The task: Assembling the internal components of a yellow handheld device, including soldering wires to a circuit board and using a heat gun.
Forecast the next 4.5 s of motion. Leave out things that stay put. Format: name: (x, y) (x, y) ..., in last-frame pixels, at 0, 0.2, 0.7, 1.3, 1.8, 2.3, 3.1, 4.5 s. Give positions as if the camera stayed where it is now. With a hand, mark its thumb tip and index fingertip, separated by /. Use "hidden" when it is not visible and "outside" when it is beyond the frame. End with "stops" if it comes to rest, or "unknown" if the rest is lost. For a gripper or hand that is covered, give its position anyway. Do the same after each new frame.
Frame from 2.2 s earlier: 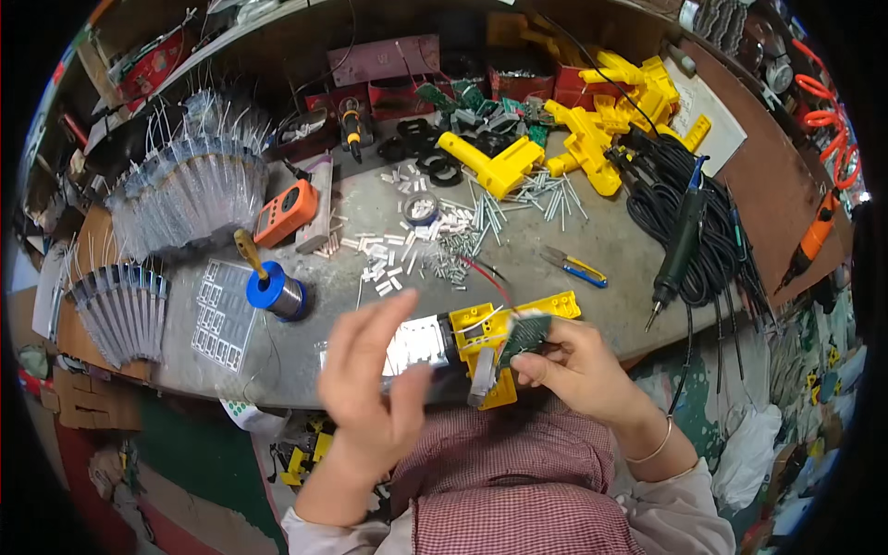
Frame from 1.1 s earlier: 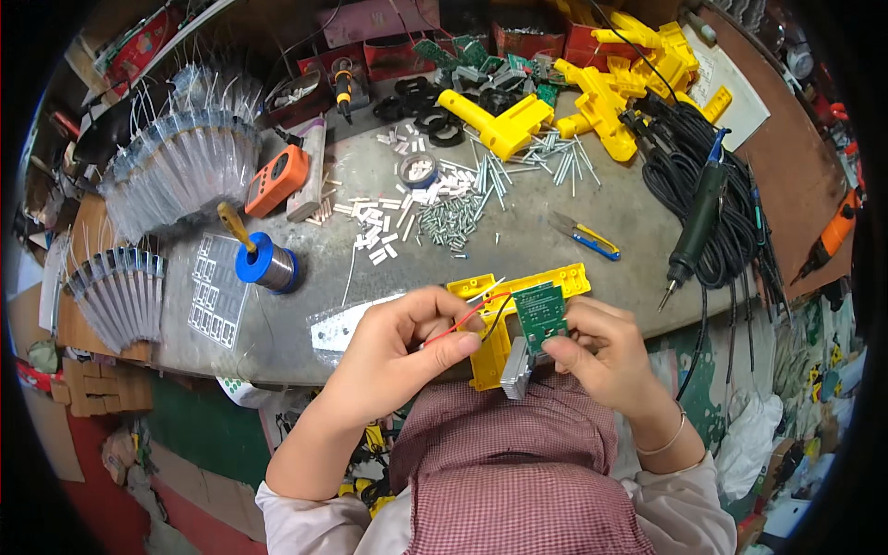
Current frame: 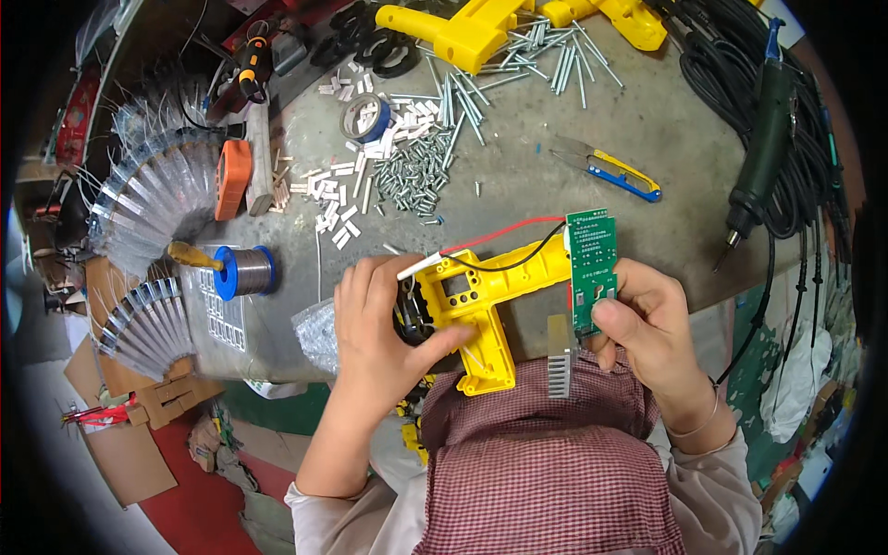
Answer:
green circuit board with heat sink: (591, 271) (579, 276) (569, 284) (514, 304) (456, 320) (443, 328) (447, 324) (460, 297)
left hand: (458, 331)/(411, 259) (352, 281)/(320, 231) (441, 297)/(437, 288) (424, 320)/(430, 295) (384, 322)/(407, 297) (364, 320)/(400, 300) (376, 327)/(408, 298) (410, 326)/(422, 298)
right hand: (596, 304)/(588, 312) (585, 309)/(579, 318) (580, 321)/(579, 328) (549, 349)/(558, 309) (532, 364)/(533, 318) (526, 375)/(521, 317) (529, 378)/(516, 319) (526, 365)/(510, 291)

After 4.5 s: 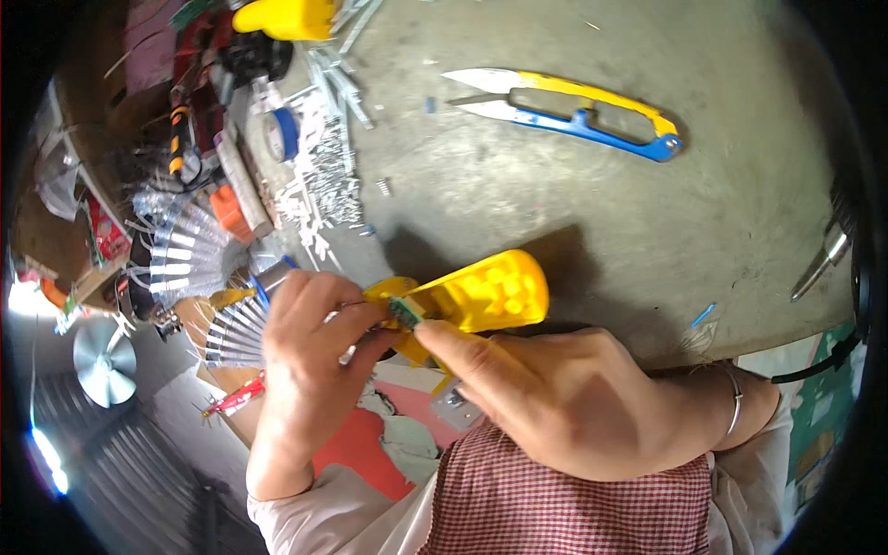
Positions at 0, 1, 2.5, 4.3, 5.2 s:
green circuit board with heat sink: (405, 314) (470, 321) (402, 309) (424, 305) (422, 303)
black and orange soldering iron: (178, 142) hidden hidden outside (356, 200)
left hand: (381, 336)/(377, 315) (436, 352)/(401, 350) (410, 343)/(381, 341) (414, 325)/(416, 322) (416, 324)/(410, 324)
right hand: (480, 392)/(430, 326) (481, 364)/(473, 295) (424, 345)/(448, 352) unknown

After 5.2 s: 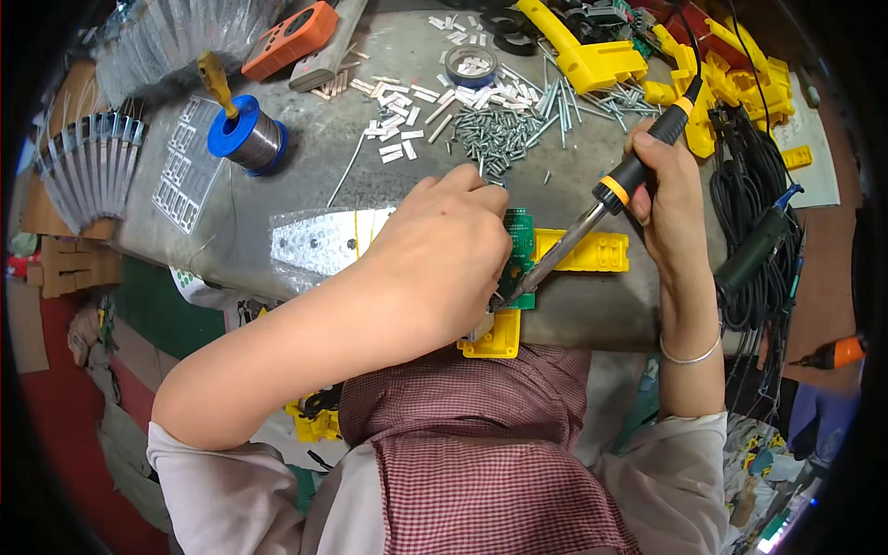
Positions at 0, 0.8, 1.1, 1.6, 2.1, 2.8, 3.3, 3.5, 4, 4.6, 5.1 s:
green circuit board with heat sink: (519, 258) (518, 258) (518, 259) (515, 259) (512, 263) (512, 263) (512, 263) (512, 263) (511, 269) (506, 275) (488, 272)
yellow housing with wrapped metal plate: (499, 264) (499, 264) (499, 264) (499, 264) (499, 264) (499, 264) (499, 264) (499, 264) (487, 250) (482, 255) (471, 247)
black and orange soldering iron: (620, 185) (624, 191) (647, 183) (641, 178) (642, 180) (633, 178) (631, 182) (633, 181) (626, 182) (628, 191) (609, 182)
left hand: (479, 276)/(474, 272) (487, 287)/(478, 276) (485, 286)/(478, 278) (477, 280)/(477, 274) (452, 188)/(444, 173) (485, 284)/(495, 268) (476, 277)/(492, 260) (430, 208)/(440, 189) (482, 298)/(496, 292) (486, 321)/(503, 302) (455, 343)/(477, 270)
right hand: (639, 131)/(628, 142) (642, 137)/(633, 149) (664, 135)/(656, 140) (662, 127)/(651, 135) (662, 134)/(650, 138) (655, 128)/(643, 133) (653, 131)/(641, 136) (658, 131)/(644, 134) (657, 126)/(639, 135) (661, 130)/(641, 143) (654, 130)/(636, 142)

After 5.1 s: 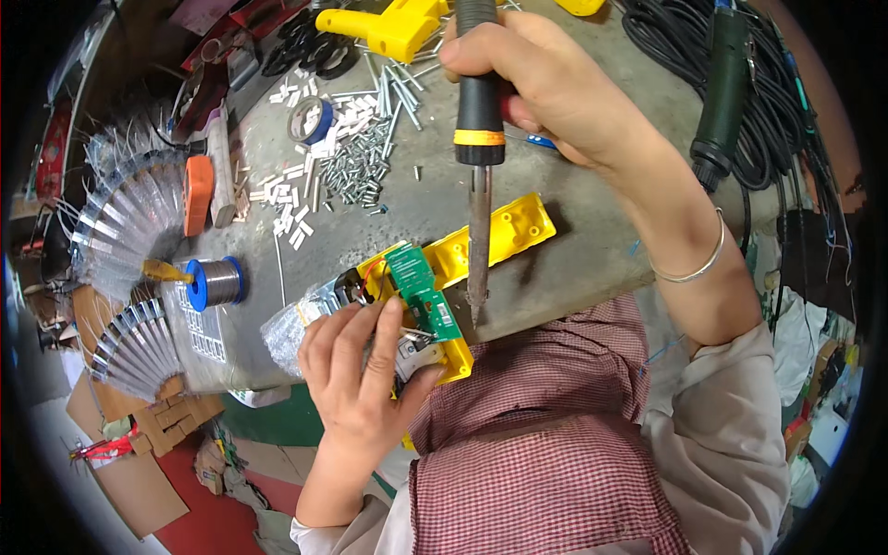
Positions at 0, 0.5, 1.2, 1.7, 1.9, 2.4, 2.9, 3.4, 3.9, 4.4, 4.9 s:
green circuit board with heat sink: (422, 291) (439, 290) (438, 291) (434, 282) (432, 284) (445, 290) (429, 296) stops
black and orange soldering iron: (479, 132) (497, 134) (521, 41) (222, 9) (216, 37) (200, 73) stops
left hand: (431, 364)/(395, 303) (429, 362)/(422, 308) (428, 324)/(412, 289) (436, 324)/(426, 283) (441, 316)/(430, 281) (452, 305)/(436, 281) (300, 278)/(270, 247) (400, 398)/(386, 381) (412, 401)/(401, 401) (412, 291)/(398, 282) (415, 290)/(399, 288)
right hand: (438, 58)/(449, 80) (463, 55)/(462, 66) outside (228, 18)/(230, 3) (224, 45)/(217, 31) (308, 69)/(303, 71) (298, 119)/(298, 101) (426, 396)/(404, 388) (585, 343)/(568, 323) (437, 282)/(448, 267) (437, 284)/(442, 272)

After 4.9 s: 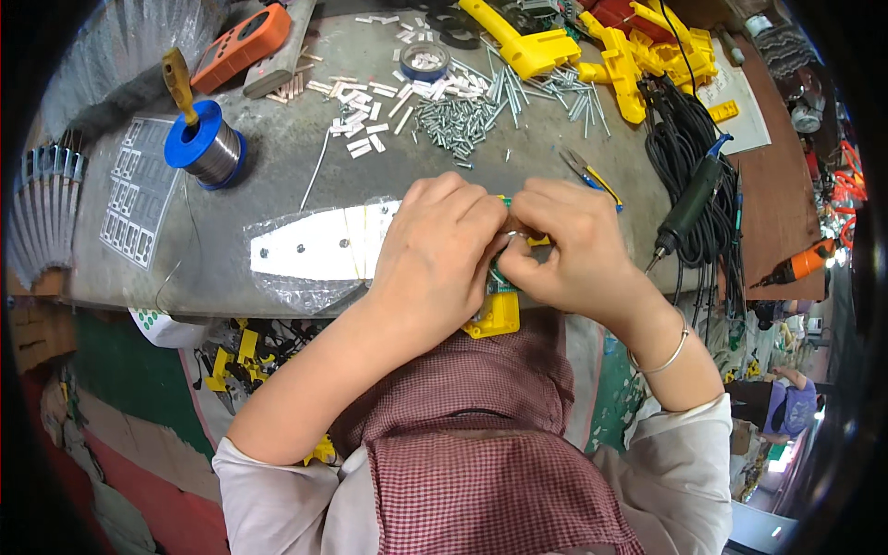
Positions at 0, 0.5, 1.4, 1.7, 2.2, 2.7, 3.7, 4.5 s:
green circuit board with heat sink: (499, 264) (499, 264) (499, 264) (503, 243) (494, 236) (510, 255) stops
yellow housing with wrapped metal plate: (486, 241) (486, 241) (486, 241) (464, 231) (462, 221) (478, 245) stops
short white wire: hidden hidden (636, 233) (617, 244) (588, 259) (570, 251) (524, 223) (541, 232)
left hand: (496, 239)/(491, 230) (489, 231)/(487, 219) (504, 286)/(507, 259) (488, 332)/(499, 277) (481, 310)/(508, 267) (469, 226)/(485, 202) (504, 231)/(505, 218) (499, 234)/(506, 216)
right hand: (517, 240)/(531, 230) (609, 199)/(625, 196) (637, 205)/(625, 197) (616, 244)/(611, 240) (577, 267)/(574, 262) (566, 257)/(558, 251) (526, 232)/(520, 226) (533, 233)/(533, 214)

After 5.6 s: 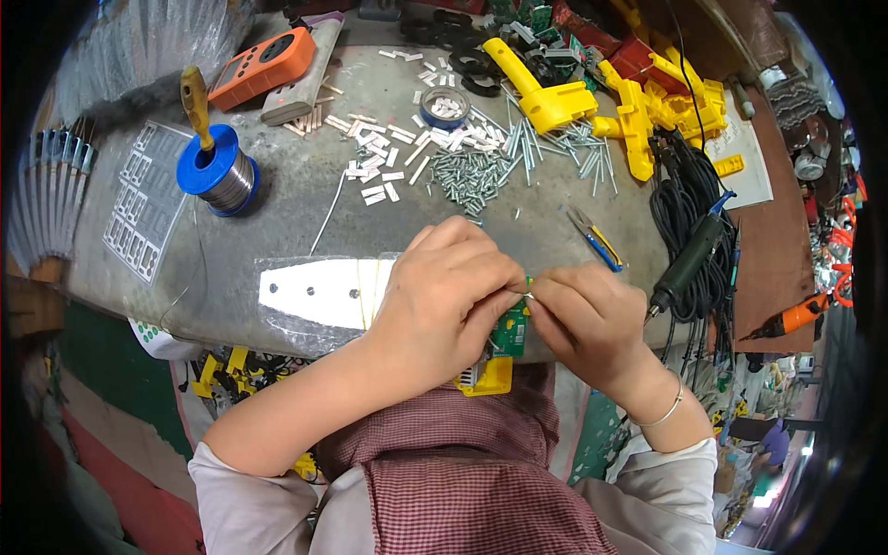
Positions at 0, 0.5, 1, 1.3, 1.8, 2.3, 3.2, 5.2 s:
black and orange soldering iron: outside outside outside outside outside outside (675, 199) (697, 165)
short white wire: (531, 296) (552, 296) (541, 290) (541, 290) (541, 290) (541, 290) (523, 285) (549, 281)
left hand: (504, 297)/(508, 285) (508, 312)/(520, 291) (235, 301)/(226, 265) (197, 387)/(203, 356) (300, 338)/(303, 318) (393, 276)/(405, 242) (487, 264)/(517, 227) (336, 225)/(343, 205)
right hand: (532, 304)/(537, 289) (531, 307)/(532, 295) (611, 189)/(606, 178) (520, 70)/(517, 71) (518, 72)/(516, 67) outside (712, 144)/(694, 147) (738, 123)/(716, 121)

